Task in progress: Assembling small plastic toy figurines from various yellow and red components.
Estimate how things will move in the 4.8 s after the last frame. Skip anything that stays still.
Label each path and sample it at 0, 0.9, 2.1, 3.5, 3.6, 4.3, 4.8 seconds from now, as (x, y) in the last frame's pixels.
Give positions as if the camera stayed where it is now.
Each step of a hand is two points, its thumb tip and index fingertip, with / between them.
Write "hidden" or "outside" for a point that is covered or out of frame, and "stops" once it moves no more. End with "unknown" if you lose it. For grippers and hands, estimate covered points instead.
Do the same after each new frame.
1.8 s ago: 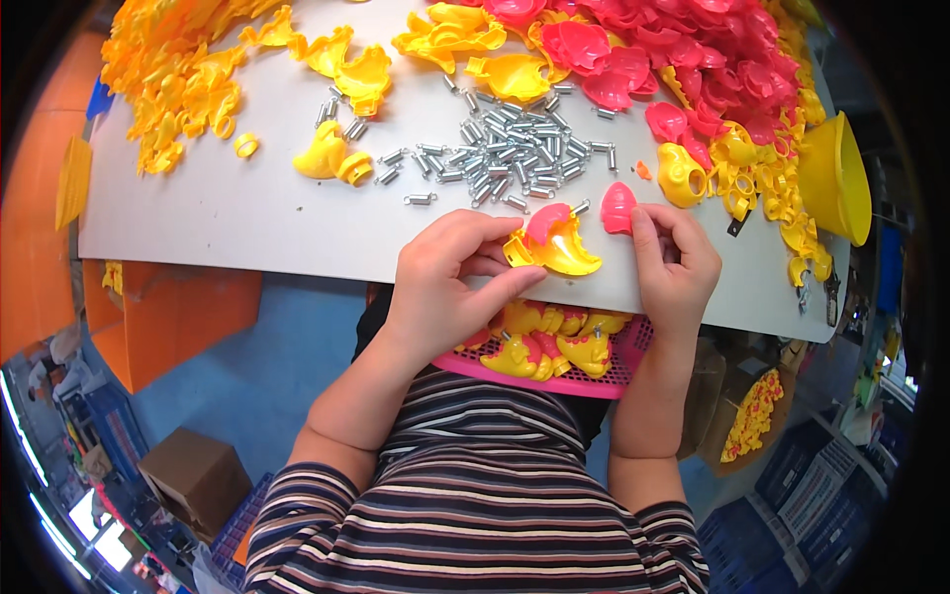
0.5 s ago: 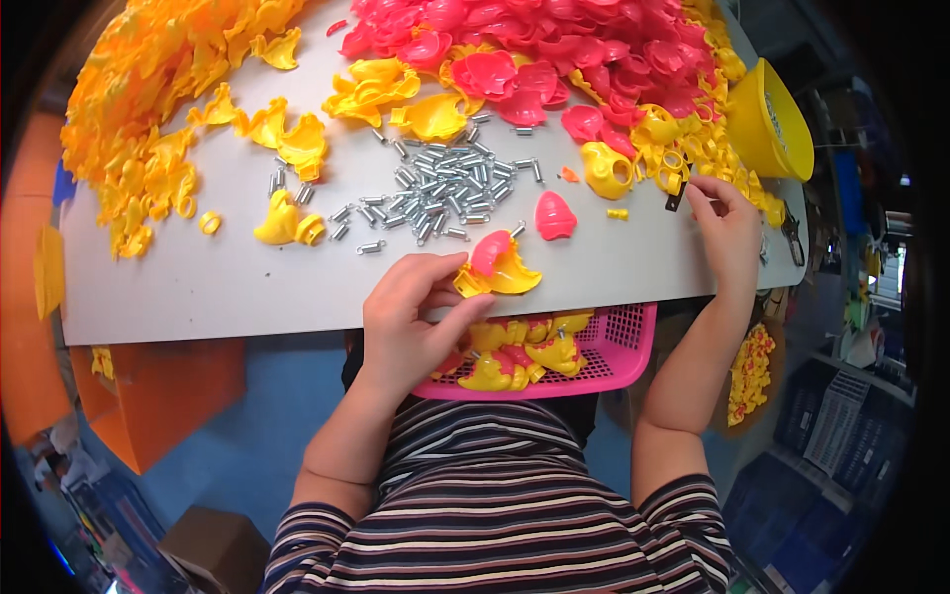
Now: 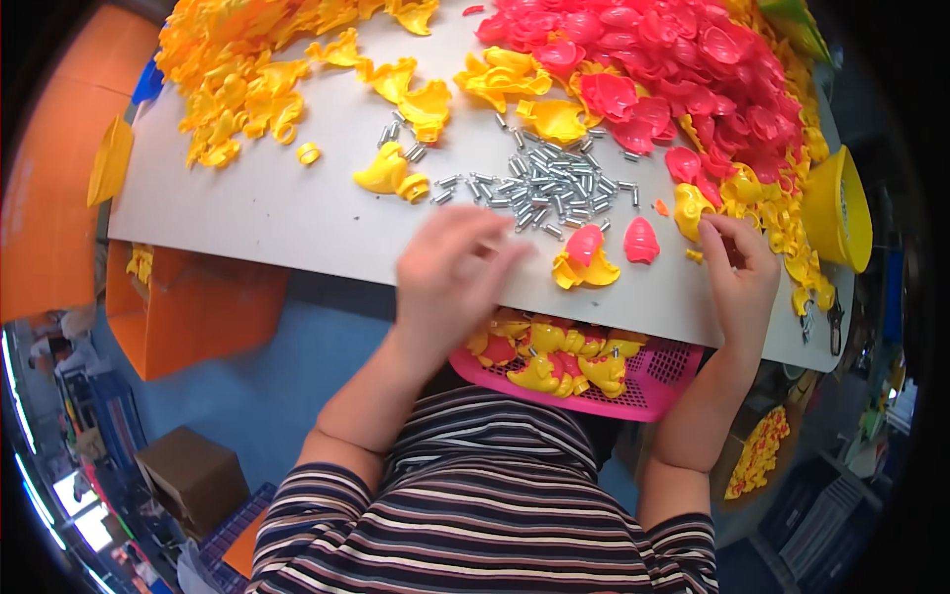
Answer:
small red toy spine strip: hidden (428, 133) hidden hidden (612, 252) (600, 249) (605, 254)
left hand: (513, 241)/(504, 216) (429, 136)/(421, 130) (411, 138)/(425, 119) (573, 305)/(576, 253) (571, 302)/(574, 255) (560, 293)/(559, 265) (564, 315)/(552, 237)
right hand: (707, 228)/(707, 221) (710, 274)/(711, 265) (664, 284)/(669, 273) (629, 268)/(635, 255) (619, 267)/(624, 254) (611, 271)/(610, 256) (616, 268)/(617, 255)

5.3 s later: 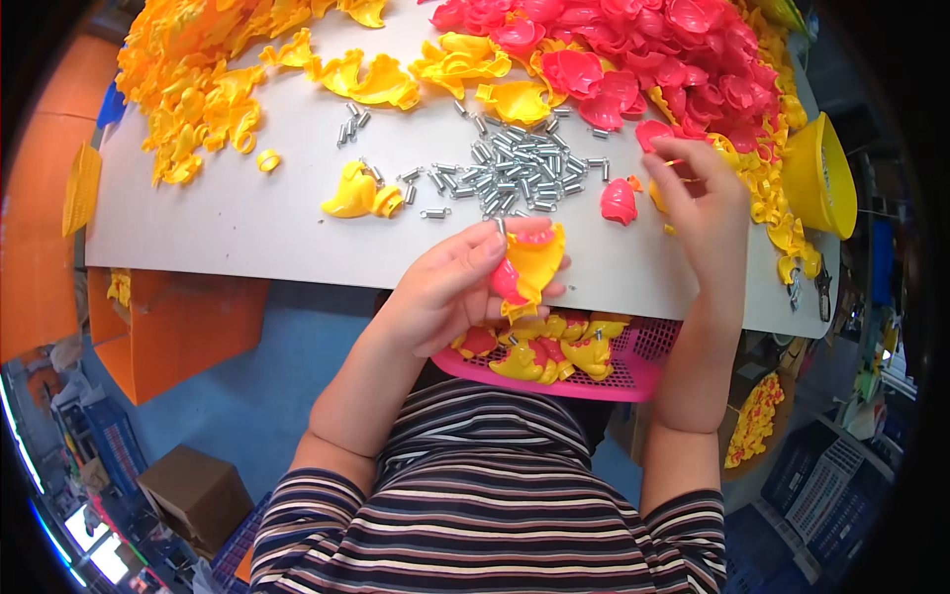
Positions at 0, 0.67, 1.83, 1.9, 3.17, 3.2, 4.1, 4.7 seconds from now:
yellow toy body half with red belly and spring: (527, 267) (485, 218) (549, 254) (553, 255) (589, 270) (588, 270) (594, 258) (589, 265)
yellow toy body half shell: (514, 102) (527, 114) (606, 244) (605, 241) (612, 250) (611, 250) (610, 260) (602, 280)
small red toy spine strip: (533, 236) (475, 195) (579, 233) (582, 234) (613, 249) (613, 249) (605, 227) (633, 260)
left hand: (500, 236)/(547, 229) (467, 229)/(479, 175) (576, 287)/(563, 209) (582, 296)/(563, 212) (603, 331)/(595, 227) (602, 333)/(596, 229) (601, 314)/(590, 216) (578, 298)/(582, 215)
right hand: (637, 179)/(639, 154) (573, 145)/(562, 122) (626, 281)/(606, 190) (619, 273)/(614, 193) (619, 300)/(611, 215) (619, 302)/(611, 215) (619, 267)/(613, 206) (619, 284)/(628, 230)

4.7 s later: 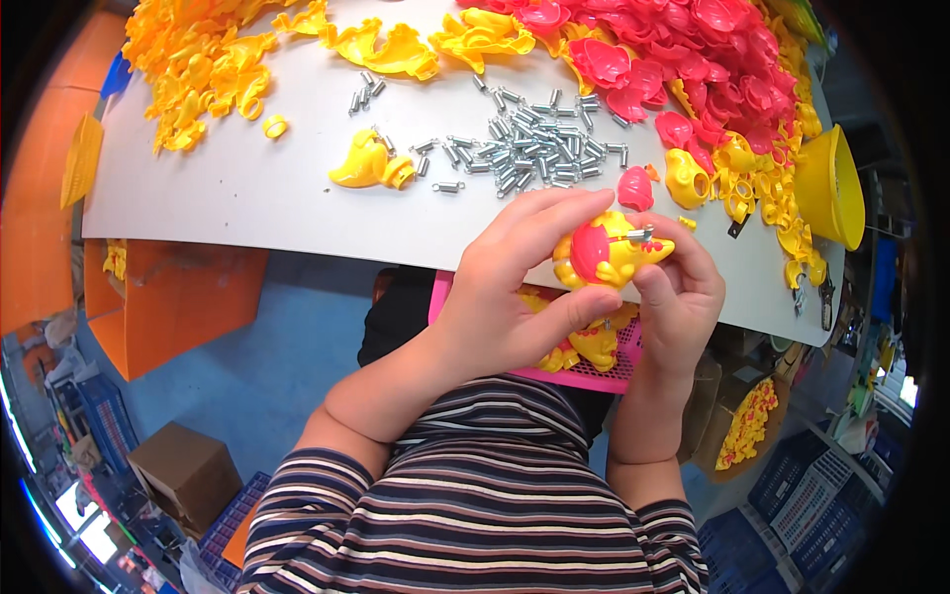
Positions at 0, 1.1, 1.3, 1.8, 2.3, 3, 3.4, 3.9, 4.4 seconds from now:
yellow toy body half with red belly and spring: (606, 249) (632, 271) (629, 270) (647, 274) (638, 281) (608, 284) (610, 279) (601, 266) (599, 285)
yellow toy body half shell: (623, 263) (653, 277) (653, 276) (673, 281) (660, 289) (617, 270) (618, 257) (612, 253) (620, 268)
small red toy spine strip: (652, 247) hidden hidden hidden hidden (630, 291) (623, 259) hidden hidden
left hand: (595, 282)/(604, 196) (598, 309)/(617, 250) (603, 311)/(613, 254) (629, 340)/(638, 269) (614, 344)/(624, 265) (593, 314)/(603, 254) (597, 277)/(594, 239) (595, 319)/(604, 224) (590, 312)/(614, 234)
right hand: (636, 271)/(646, 217) (682, 272)/(617, 217) (688, 259)/(612, 221) (722, 268)/(620, 212) (689, 295)/(628, 218) (633, 316)/(630, 269) (648, 288)/(635, 242) (636, 248)/(621, 210) (608, 325)/(633, 242)

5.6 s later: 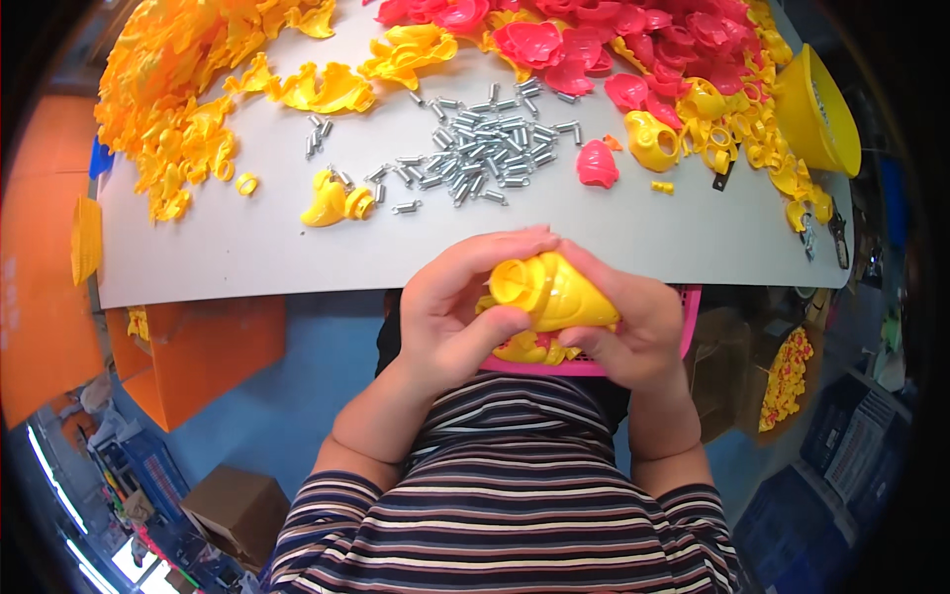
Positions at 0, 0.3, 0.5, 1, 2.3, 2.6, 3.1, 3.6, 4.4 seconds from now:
yellow toy body half with red belly and spring: (549, 290) (479, 257) (523, 260) (514, 265) (560, 286) (554, 283) (558, 297) (675, 267) hidden
yellow toy body half shell: (561, 278) (496, 252) (532, 251) (527, 274) (554, 303) (547, 303) (551, 315) (673, 282) hidden
yellow plastic ring: hidden hidden hidden hidden (592, 271) (577, 262) (579, 283) (709, 257) hidden
left hand: (528, 324)/(530, 240) (497, 286)/(486, 219) (551, 292)/(534, 227) (532, 269)/(517, 198) (556, 308)/(565, 244) (557, 308)/(555, 247) (572, 323)/(563, 257) (556, 306)/(531, 193) (331, 85)/(316, 73)
right hand: (548, 351)/(557, 249) (641, 234)/(645, 194) (661, 190)/(666, 167) (709, 142)/(714, 133) (576, 298)/(583, 251) (572, 294)/(573, 257) (569, 316)/(572, 287) (712, 263)/(704, 252) (682, 300)/(681, 280)

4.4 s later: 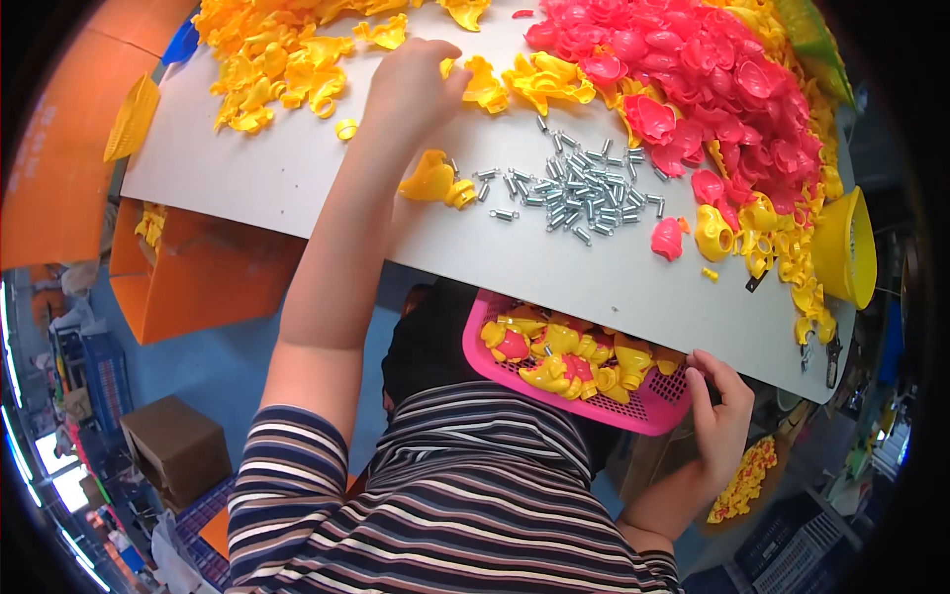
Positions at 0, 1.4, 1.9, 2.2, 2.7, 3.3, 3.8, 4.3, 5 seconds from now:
yellow toy body half shell: (382, 33) hidden (474, 97) (595, 259) (608, 257) (611, 272) (609, 284) (611, 300) (600, 306)
small metal spring: hidden hidden (612, 239) (653, 276) (648, 298) (645, 301) (643, 316) (641, 327) (640, 296)
left hand: (466, 75)/(453, 57) (382, 35)/(363, 32) (461, 84)/(463, 63) (606, 253)/(606, 247) (616, 253)/(606, 224) (615, 266)/(605, 234) (612, 311)/(624, 269) (625, 328)/(627, 292) (617, 327)/(617, 299)
right hand: (695, 374)/(699, 358) (665, 292)/(667, 279) (622, 250)/(624, 235) (656, 290)/(662, 271) (646, 311)/(654, 294) (645, 314)/(651, 299) (632, 330)/(648, 320) (642, 339)/(639, 321) (635, 335)/(635, 335)

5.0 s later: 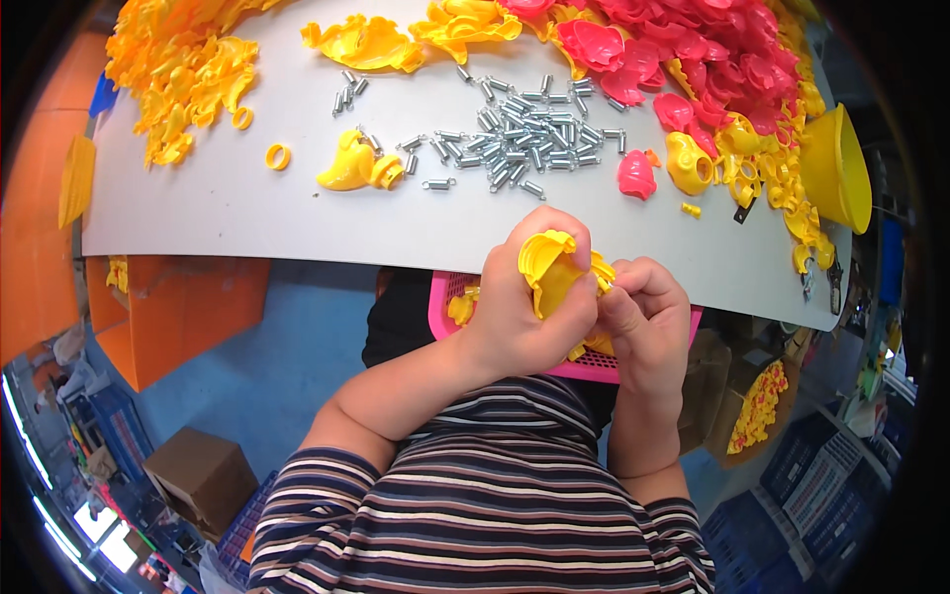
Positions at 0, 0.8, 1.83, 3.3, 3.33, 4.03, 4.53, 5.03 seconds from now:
yellow toy body half shell: (561, 270) (566, 237) (568, 234) (590, 224) (589, 224) (590, 230) (590, 237) (576, 231)
small metal spring: (610, 246) (603, 210) (594, 206) (607, 189) (607, 190) (625, 217) (622, 219) hidden
small red toy spine strip: hidden hidden hidden (610, 220) (609, 220) (605, 241) (606, 245) hidden
red toy belly shell: (591, 45) (591, 45) (591, 45) (591, 45) (591, 45) (596, 44) (648, 96) (595, 207)
left hand: (587, 289)/(580, 259) (568, 274)/(555, 223) (559, 265)/(557, 209) (575, 264)/(586, 223) (576, 264)/(587, 223) (546, 248)/(580, 215) (547, 247)/(588, 205) (566, 246)/(570, 189)
right hand: (610, 294)/(610, 293) (686, 172)/(689, 169) outside (625, 249)/(620, 232) (626, 249)/(621, 231) (612, 47)/(607, 16) (662, 92)/(650, 68) (610, 206)/(601, 188)

